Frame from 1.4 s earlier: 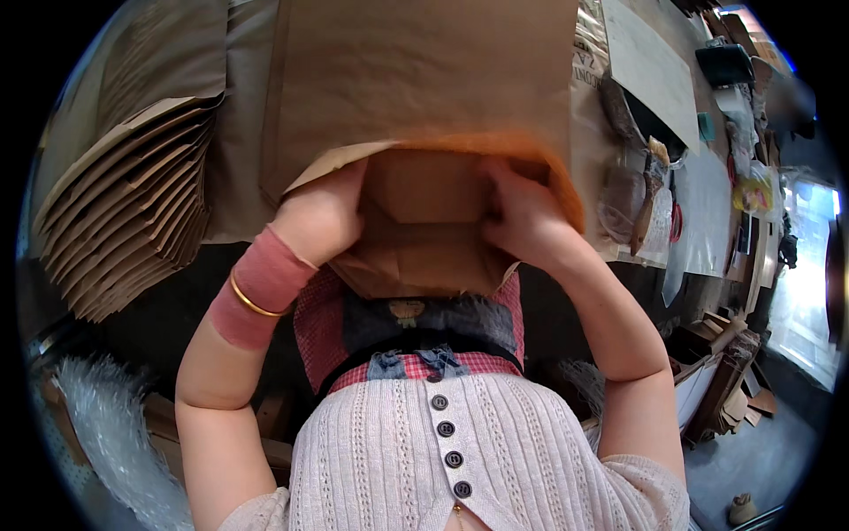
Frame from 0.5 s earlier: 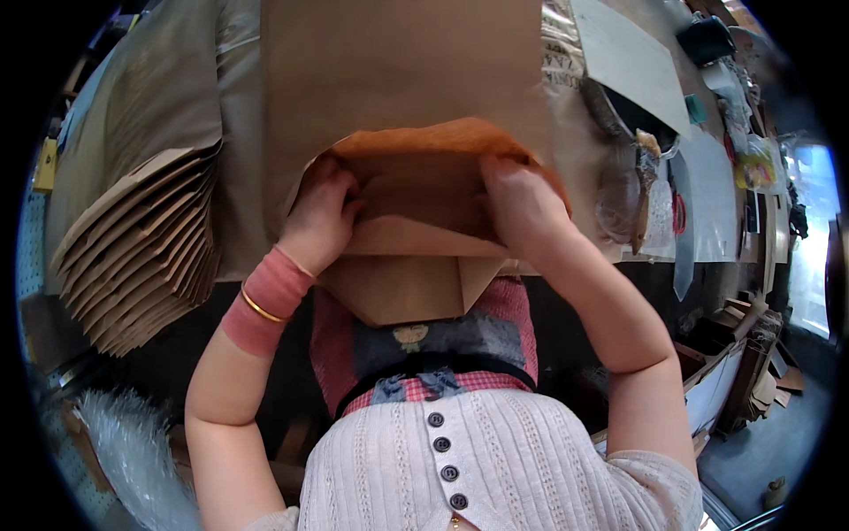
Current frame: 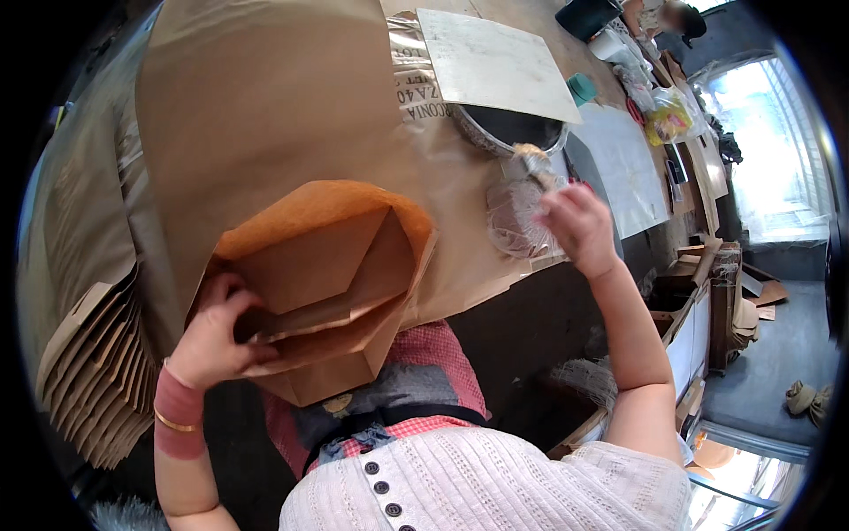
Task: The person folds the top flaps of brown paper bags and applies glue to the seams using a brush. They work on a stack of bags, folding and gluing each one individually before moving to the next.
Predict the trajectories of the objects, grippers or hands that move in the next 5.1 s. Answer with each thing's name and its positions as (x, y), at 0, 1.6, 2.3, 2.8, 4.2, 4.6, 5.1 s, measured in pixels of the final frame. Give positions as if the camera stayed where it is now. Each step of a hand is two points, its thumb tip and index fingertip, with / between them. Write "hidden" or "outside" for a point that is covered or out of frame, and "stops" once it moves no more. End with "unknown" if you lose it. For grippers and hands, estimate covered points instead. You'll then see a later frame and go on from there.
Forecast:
brown paper bag: (292, 179) (264, 229) (274, 226) (280, 230) (285, 239) (282, 232) (291, 214)
wooden-handled glue brush: (550, 189) (316, 297) (313, 309) (386, 275) (346, 200) (331, 218) (415, 319)
left hand: (262, 345)/(254, 310) (289, 348)/(242, 253) (269, 350)/(251, 316) (253, 292)/(249, 292) (241, 291)/(214, 254) (276, 315)/(256, 266) (269, 286)/(254, 230)
right hand: (549, 206)/(542, 188) (309, 282)/(311, 284) (316, 315)/(297, 295) (375, 261)/(371, 254) (384, 195)/(345, 188) (368, 198)/(335, 195) (405, 332)/(386, 308)

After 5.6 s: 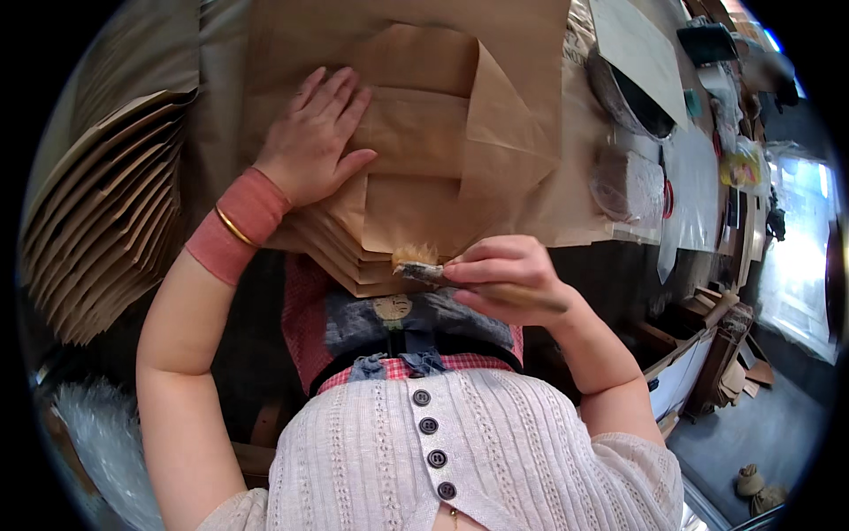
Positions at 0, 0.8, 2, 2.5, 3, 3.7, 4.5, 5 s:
brown paper bag: (409, 93) (416, 98) (408, 72) (409, 61) (406, 62) (410, 86) stops
wooden-handled glue brush: (471, 281) (484, 310) (483, 65) (555, 98) (647, 172) stops
left hand: (363, 145)/(368, 88) (356, 121)/(367, 95) (351, 149)/(342, 116) (352, 148)/(339, 121) (329, 119)/(331, 76) (311, 197)/(342, 166) (322, 189)/(315, 177) (358, 130)/(329, 141)
right hand: (459, 294)/(453, 273) (471, 311)/(464, 290) (452, 58)/(453, 56) (547, 102)/(549, 69) (575, 175)/(574, 155) (508, 207)/(483, 170) (490, 196)/(500, 191) (465, 148)/(492, 159)

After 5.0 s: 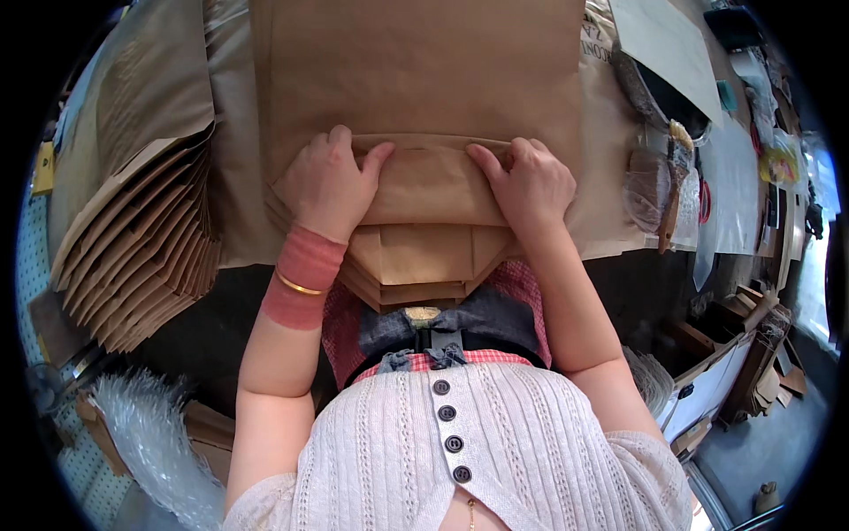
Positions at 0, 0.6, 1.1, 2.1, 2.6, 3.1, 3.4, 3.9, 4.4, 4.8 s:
brown paper bag: (424, 104) (428, 84) outside (149, 79) stops
brown paper bag: hidden hidden (416, 111) (410, 67) (416, 84) (416, 84) (413, 84) (415, 86) (412, 92) (421, 99)
left hand: (375, 150)/(348, 164) (390, 226)/(374, 144) (304, 113)/(290, 95) (311, 159)/(308, 118) (324, 150)/(324, 141) (365, 204)/(329, 126) (352, 126)/(344, 84) (351, 134)/(358, 110) (405, 90)/(407, 71) (415, 126)/(415, 124)
right hand: (486, 159)/(514, 169) (449, 231)/(477, 156) (512, 201)/(503, 161) (525, 142)/(532, 109) (518, 143)/(515, 135) (479, 207)/(506, 124) (517, 123)/(511, 105) (406, 145)/(406, 136) (421, 122)/(422, 101) (500, 197)/(494, 178)

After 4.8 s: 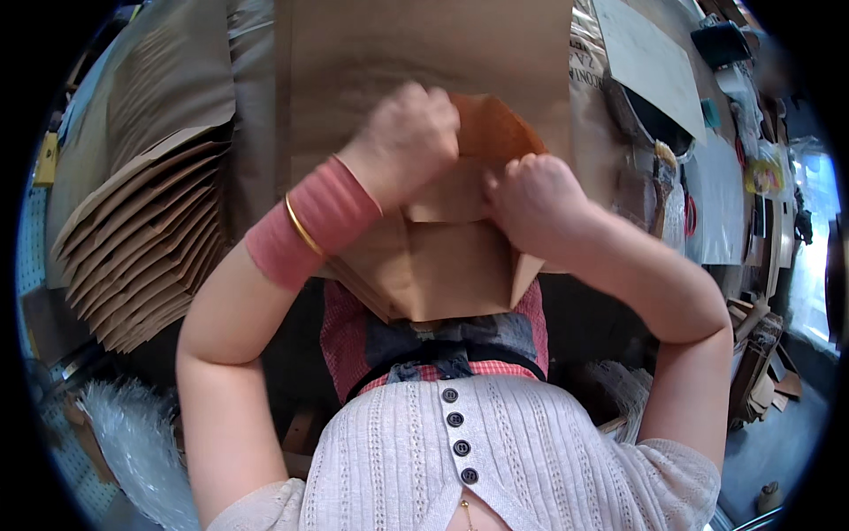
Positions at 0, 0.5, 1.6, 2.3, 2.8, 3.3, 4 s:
brown paper bag: (427, 119) (432, 118) (438, 91) (424, 87) (429, 81) (414, 110) (421, 116)
wooden-handled glue brush: (661, 192) (661, 192) (664, 196) (694, 143) (726, 144) (423, 171) (567, 194)
left hand: (422, 145)/(422, 142) (343, 202)/(355, 169) (369, 245)/(372, 184) (359, 240)/(352, 191) (374, 259)/(365, 137) (395, 253)/(380, 130) (370, 240)/(362, 190)
right hand: (499, 212)/(494, 195) (533, 186)/(506, 146) (667, 221)/(657, 187) (690, 142)/(687, 137) (744, 151)/(736, 141) (393, 172)/(395, 176) (565, 195)/(556, 177)

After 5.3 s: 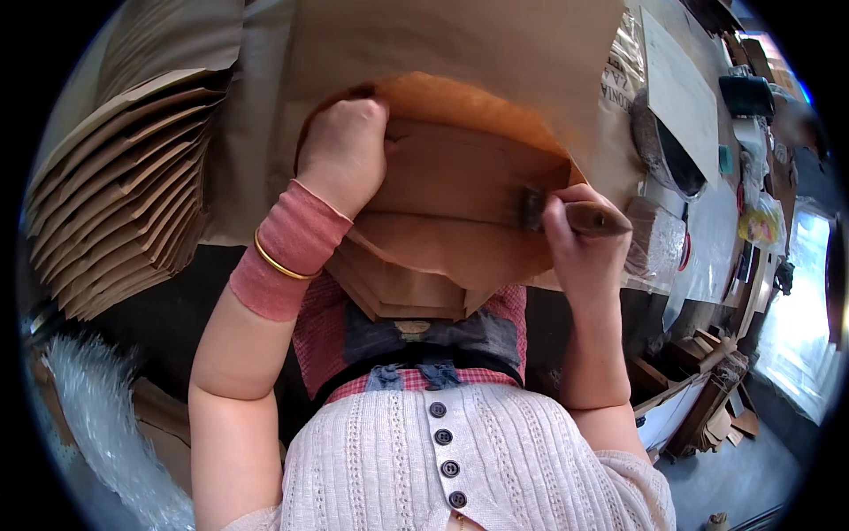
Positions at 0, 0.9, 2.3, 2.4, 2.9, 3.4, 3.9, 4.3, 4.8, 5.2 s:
brown paper bag: (444, 100) (429, 117) (449, 109) (446, 108) (443, 97) (449, 107) (453, 90) (450, 85) (452, 72) (450, 69)
wooden-handled glue brush: (570, 214) (510, 106) (506, 305) (498, 301) (440, 284) (545, 317) (616, 211) (551, 81) (457, 56) (680, 215)
left hand: (387, 140)/(375, 134) (318, 144)/(314, 88) (391, 157)/(406, 100) (391, 157)/(405, 100) (397, 133)/(405, 105) (385, 133)/(395, 105) (370, 164)/(390, 132) (371, 162)/(393, 126) (378, 164)/(366, 136) (370, 163)/(361, 138)
right hand: (546, 199)/(549, 203) (555, 127)/(529, 101) (492, 313)/(493, 296) (488, 313)/(490, 298) (446, 299)/(420, 273) (528, 324)/(530, 299) (599, 210)/(599, 194) (536, 79)/(536, 80) (436, 57)/(452, 68) (675, 219)/(688, 198)

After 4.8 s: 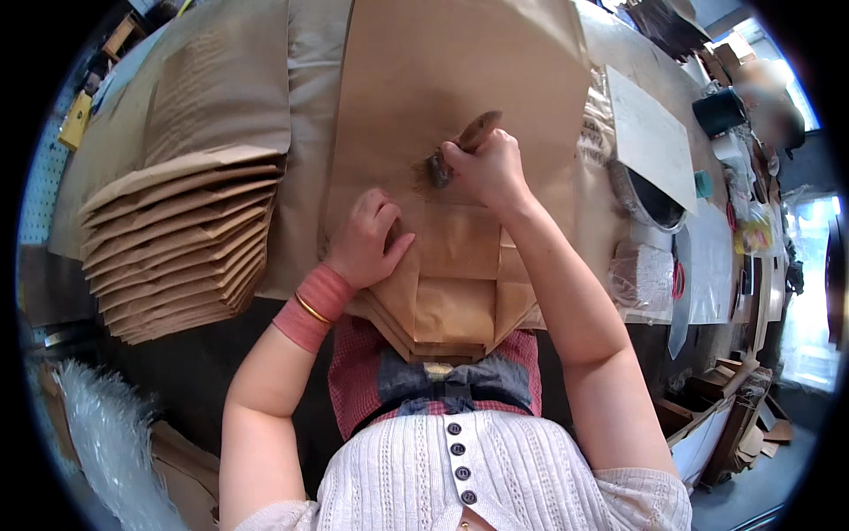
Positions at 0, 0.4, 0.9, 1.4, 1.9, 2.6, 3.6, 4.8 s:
brown paper bag: (458, 159) (452, 156) (446, 158) (452, 177) (457, 187) (454, 176) (455, 171) (199, 109)
wooden-handled glue brush: (460, 146) (657, 244) (650, 258) stops
left hand: (406, 237)/(395, 214) (399, 237)/(391, 216) (368, 195)/(367, 175) (367, 226)/(378, 211) (376, 282)/(403, 268) (393, 245)/(376, 245) (418, 290)/(417, 218) (151, 195)/(173, 177)
right hand: (445, 148)/(458, 156) (652, 249)/(659, 228) (528, 215)/(526, 204) (534, 249)/(526, 228) (547, 302)/(541, 287) (516, 260)/(525, 258) (457, 296)/(485, 232) (498, 276)/(495, 261)

